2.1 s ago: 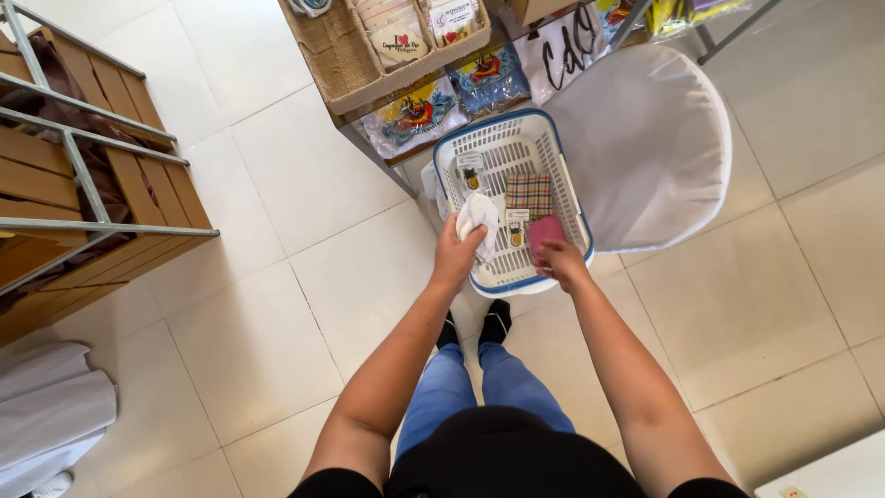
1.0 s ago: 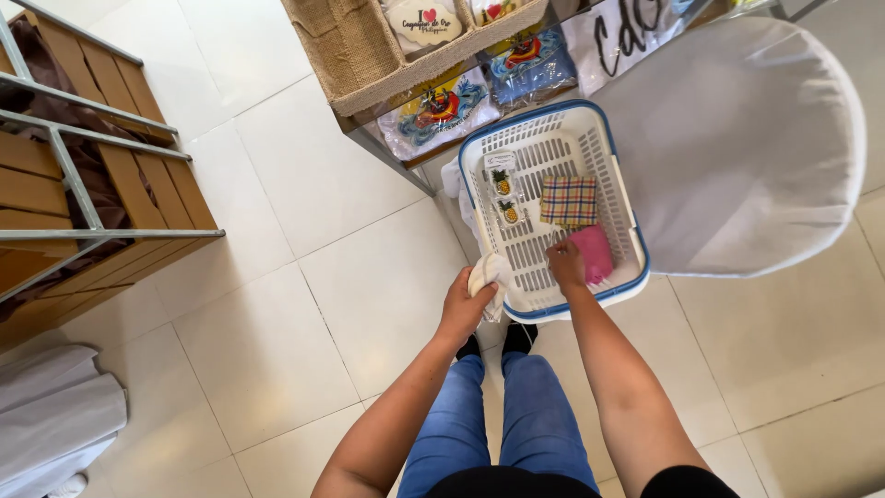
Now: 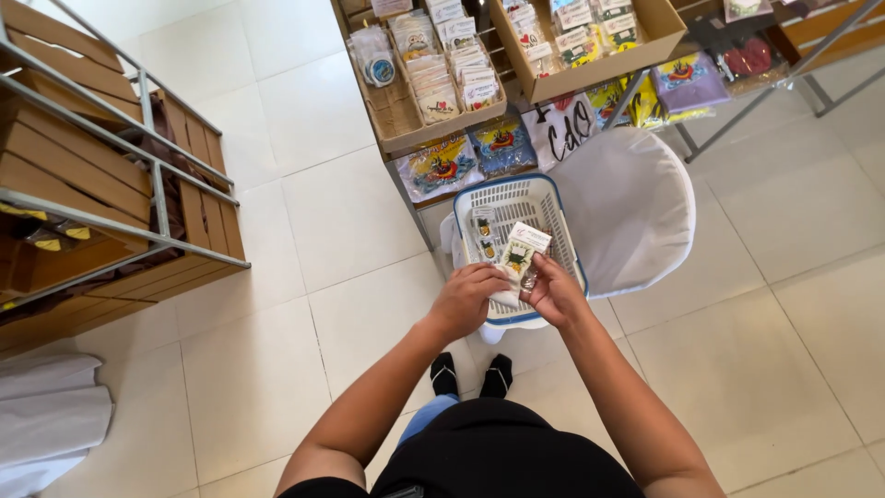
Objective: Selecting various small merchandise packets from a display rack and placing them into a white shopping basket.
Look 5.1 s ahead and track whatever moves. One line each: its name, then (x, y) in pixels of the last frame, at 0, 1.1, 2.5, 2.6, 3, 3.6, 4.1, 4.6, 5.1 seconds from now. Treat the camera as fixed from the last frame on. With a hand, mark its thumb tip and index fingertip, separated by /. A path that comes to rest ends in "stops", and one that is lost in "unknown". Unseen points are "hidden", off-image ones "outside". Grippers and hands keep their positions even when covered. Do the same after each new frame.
white cloth: (503, 290) (393, 195) (345, 98) (343, 96) (343, 94) (336, 96) (339, 126) (359, 204) (440, 237)
pineapple souvenir packet: (520, 253) (425, 227) (390, 82) (387, 86) (384, 93) (382, 77) stops
left hand: (486, 289)/(506, 288) (394, 208)/(397, 188) (342, 100)/(341, 93) (341, 97)/(340, 90) (340, 95)/(339, 88) (334, 99)/(334, 91) (340, 129)/(341, 124) (357, 201)/(361, 193) (441, 237)/(441, 231)
right hand: (539, 254)/(533, 252) (432, 215)/(433, 215) (402, 80)/(401, 77) (399, 86)/(397, 81) (392, 95)/(393, 92) (395, 80)/(390, 60) (383, 123)/(379, 118) (379, 225)/(384, 217) (447, 253)/(454, 244)

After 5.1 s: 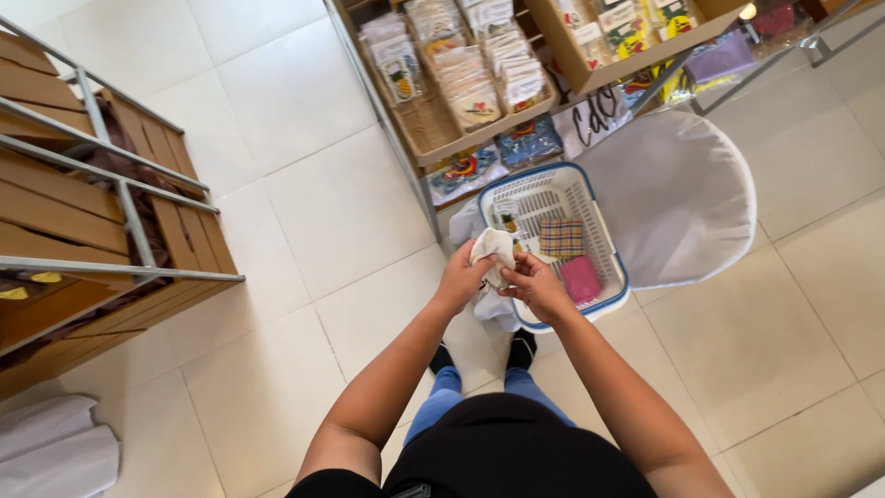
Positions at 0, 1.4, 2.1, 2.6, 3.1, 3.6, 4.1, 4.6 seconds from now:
white cloth: (494, 255) (506, 229) (503, 233) (525, 205) (582, 234) (593, 215) (597, 221) (548, 188)
pineapple souvenir packet: (507, 219) (507, 219) (517, 222) (548, 224) (569, 204) (614, 220) (608, 223) (559, 203)
left hand: (500, 258)/(497, 250) (505, 232)/(500, 221) (500, 237)/(497, 225) (522, 214)/(526, 191) (565, 254)/(589, 237) (577, 226)/(601, 200) (583, 227)/(606, 202) (530, 200)/(554, 189)
right hand: (502, 270)/(506, 258) (503, 230)/(522, 227) (524, 230)/(530, 232) (549, 245)/(552, 234) (578, 243)/(577, 219) (627, 238)/(623, 225) (621, 232)/(622, 223) (570, 199)/(567, 199)

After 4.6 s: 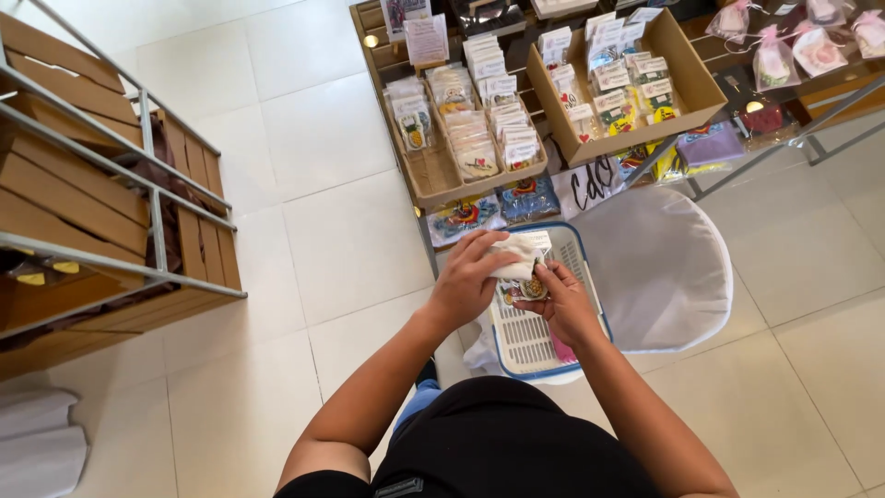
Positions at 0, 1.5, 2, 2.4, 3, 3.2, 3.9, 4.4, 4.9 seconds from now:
white cloth: (514, 256) (465, 224) (417, 205) (404, 180) (397, 193) (397, 192) (402, 194) (414, 169) (518, 240)
pineapple souvenir packet: (534, 270) (516, 218) (480, 188) (448, 140) (421, 144) (420, 143) (421, 143) (423, 133) (423, 133)
left hand: (498, 264)/(519, 257) (458, 224)/(458, 209) (380, 189)/(402, 188) (397, 151)/(398, 148) (406, 171)/(403, 148) (406, 170)/(405, 148) (406, 171)/(404, 148) (405, 145)/(413, 142) (520, 247)/(509, 217)
right hand: (543, 268)/(541, 267) (524, 227)/(530, 220) (487, 199)/(492, 191) (455, 149)/(462, 144) (433, 155)/(434, 149) (433, 156)/(434, 152) (436, 152)/(441, 141) (451, 167)/(456, 156) (570, 263)/(568, 256)

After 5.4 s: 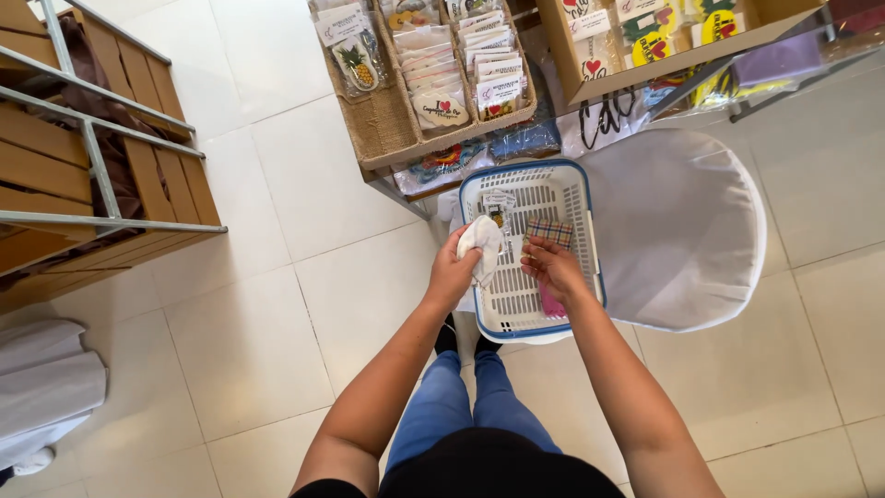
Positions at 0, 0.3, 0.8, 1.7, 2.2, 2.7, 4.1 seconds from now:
white cloth: (481, 246) (471, 235) (449, 237) (445, 265) (457, 270) (477, 260) (301, 185)
pineapple souvenir packet: (496, 212) (496, 212) (496, 212) (493, 235) (507, 232) (531, 226) (378, 138)
left hand: (478, 252)/(472, 225) (470, 239)/(462, 219) (453, 238)/(447, 222) (444, 274)/(439, 248) (449, 291)/(475, 278) (470, 268)/(463, 234) (290, 186)/(290, 159)
right hand: (533, 248)/(533, 239) (506, 240)/(510, 239) (488, 219)/(509, 220) (493, 251)/(505, 244) (471, 275)/(478, 259) (535, 253)/(550, 240) (377, 167)/(386, 160)

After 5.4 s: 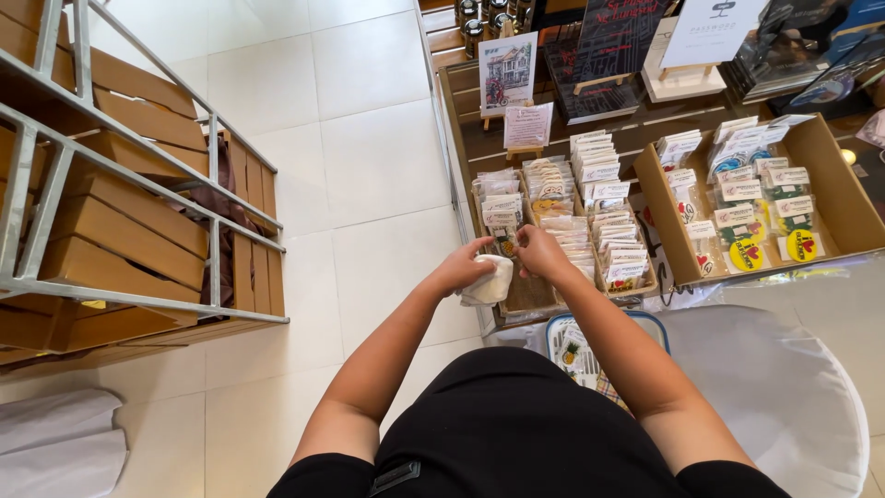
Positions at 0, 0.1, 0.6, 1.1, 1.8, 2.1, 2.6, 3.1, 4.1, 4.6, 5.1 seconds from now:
white cloth: (488, 279) (488, 279) (488, 279) (476, 329) (580, 397) (654, 436) (621, 418) (604, 382) (588, 398) (588, 415) (604, 408)
pineapple souvenir packet: (571, 349) (571, 349) (571, 349) (571, 349) (571, 349) (571, 349) (571, 349) (571, 349) (603, 370) (614, 386) (644, 412)
pineapple souvenir packet: (584, 380) (584, 380) (584, 380) (584, 380) (584, 380) (584, 380) (584, 380) (584, 380) (586, 385) (595, 382) (626, 393)
left hand: (500, 267)/(499, 240) (500, 267)/(498, 240) (501, 270)/(502, 244) (469, 327)/(476, 299) (585, 424)/(580, 389) (671, 464)/(662, 439) (621, 426)/(616, 412) (606, 390)/(597, 377) (588, 404)/(584, 391) (590, 425)/(583, 410) (611, 416)/(600, 405)
right hand: (512, 252)/(516, 244) (511, 251)/(517, 246) (528, 252)/(531, 244) (511, 329)/(511, 318) (595, 402)/(590, 400) (663, 439)/(659, 433) (654, 422)/(651, 414) (605, 384)/(603, 382) (603, 391)/(609, 392) (613, 400)/(616, 402) (643, 431)/(650, 429)

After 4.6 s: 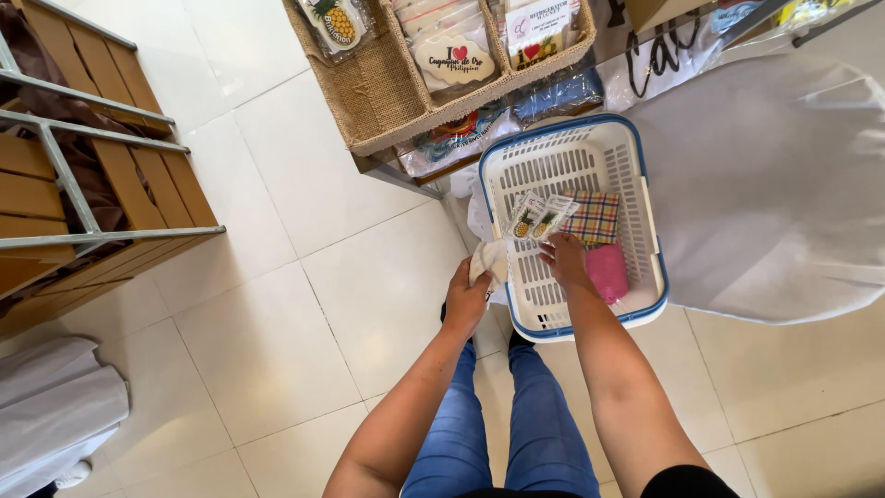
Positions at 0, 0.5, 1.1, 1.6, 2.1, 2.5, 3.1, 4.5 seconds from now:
white cloth: (489, 263) (511, 250) (524, 253) (510, 250) (498, 249) (476, 246) (459, 248) (296, 365)
pineapple souvenir packet: (549, 219) (551, 245) (554, 250) (549, 246) (531, 242) (505, 237) (500, 239) (390, 255)
pineapple souvenir packet: (526, 219) (528, 228) (537, 225) (524, 224) (552, 248) (540, 237) hidden (388, 421)
left hand: (489, 274)/(486, 258) (516, 258)/(509, 247) (550, 267)/(529, 245) (522, 260)/(509, 250) (513, 262)/(500, 246) (492, 256)/(479, 243) (476, 268)/(462, 248) (285, 372)/(292, 359)
right hand: (551, 234)/(556, 234) (556, 267)/(564, 263) (557, 276)/(574, 257) (572, 255)/(572, 256) (566, 251)/(571, 254) (553, 243)/(560, 242) (532, 245)/(523, 244) (396, 292)/(384, 270)

